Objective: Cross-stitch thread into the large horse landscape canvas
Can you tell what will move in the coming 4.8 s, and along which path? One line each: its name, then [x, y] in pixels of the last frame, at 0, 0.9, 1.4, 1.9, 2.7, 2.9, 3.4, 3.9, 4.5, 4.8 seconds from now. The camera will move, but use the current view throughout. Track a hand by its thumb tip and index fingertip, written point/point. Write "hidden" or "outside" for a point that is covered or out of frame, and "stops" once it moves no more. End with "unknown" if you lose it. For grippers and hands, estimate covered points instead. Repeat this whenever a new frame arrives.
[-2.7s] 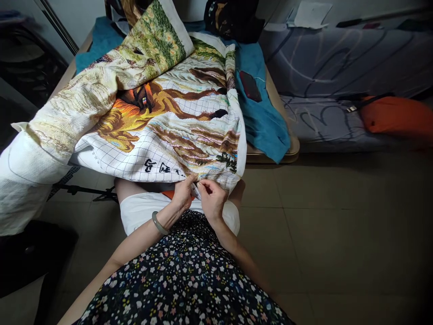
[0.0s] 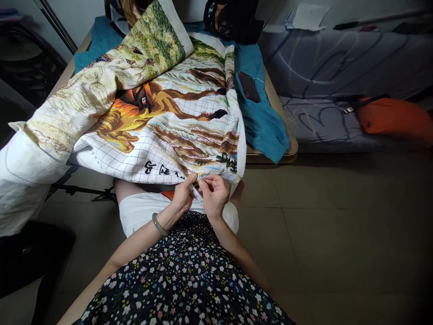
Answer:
needle with pale thread: [200, 180] [237, 163] [229, 175] [202, 181] [198, 183] [198, 183] [213, 173] [234, 174] [202, 180] [200, 181]
right hand: [201, 179]/[204, 177] [249, 159]/[246, 161] [230, 176]/[229, 177] [204, 184]/[200, 180] [200, 185]/[199, 186] [199, 185]/[199, 186] [217, 169]/[216, 172] [229, 175]/[227, 178] [206, 183]/[199, 181] [201, 183]/[198, 183]

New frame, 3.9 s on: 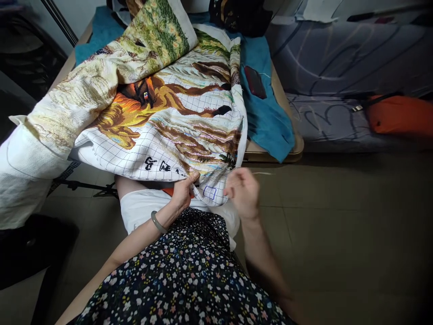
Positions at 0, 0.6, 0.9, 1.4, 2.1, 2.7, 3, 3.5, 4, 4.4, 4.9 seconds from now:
needle with pale thread: [237, 172] [203, 177] [202, 179] [199, 180] [201, 173] [256, 165] [203, 178] [203, 177] [198, 180] [199, 179] [201, 172]
right hand: [232, 173]/[230, 176] [208, 180]/[201, 178] [203, 181]/[200, 181] [200, 182]/[199, 184] [200, 176]/[199, 174] [265, 166]/[262, 173] [206, 181]/[201, 179] [206, 180]/[200, 177] [199, 182]/[199, 184] [200, 182]/[198, 182] [201, 177]/[200, 170]

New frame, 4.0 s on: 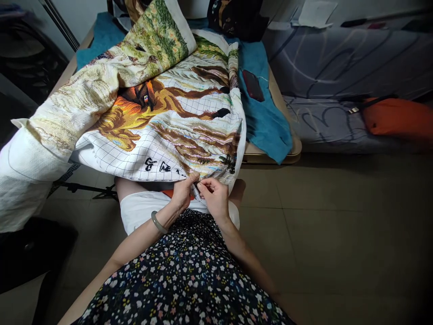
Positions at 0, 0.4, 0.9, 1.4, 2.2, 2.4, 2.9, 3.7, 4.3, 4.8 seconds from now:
right hand: [199, 184]/[199, 185] [200, 183]/[198, 184] [201, 178]/[200, 172] [201, 185]/[203, 179] [201, 185]/[198, 181] [202, 183]/[198, 181] [201, 179]/[201, 170] [206, 184]/[202, 181] [204, 182]/[198, 180] [199, 183]/[198, 185]

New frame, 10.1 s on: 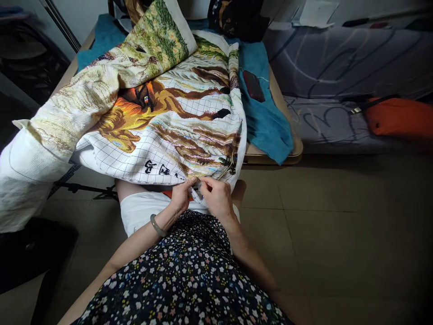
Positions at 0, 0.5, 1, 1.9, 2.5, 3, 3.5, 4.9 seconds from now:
needle with pale thread: [200, 179] [198, 182] [198, 182] [199, 174] [263, 167] [200, 180] stops
right hand: [204, 182]/[197, 179] [199, 182]/[198, 185] [199, 184]/[197, 185] [198, 177]/[196, 175] [293, 169]/[283, 174] [203, 183]/[198, 180] [201, 181]/[197, 182] [198, 183]/[196, 182]

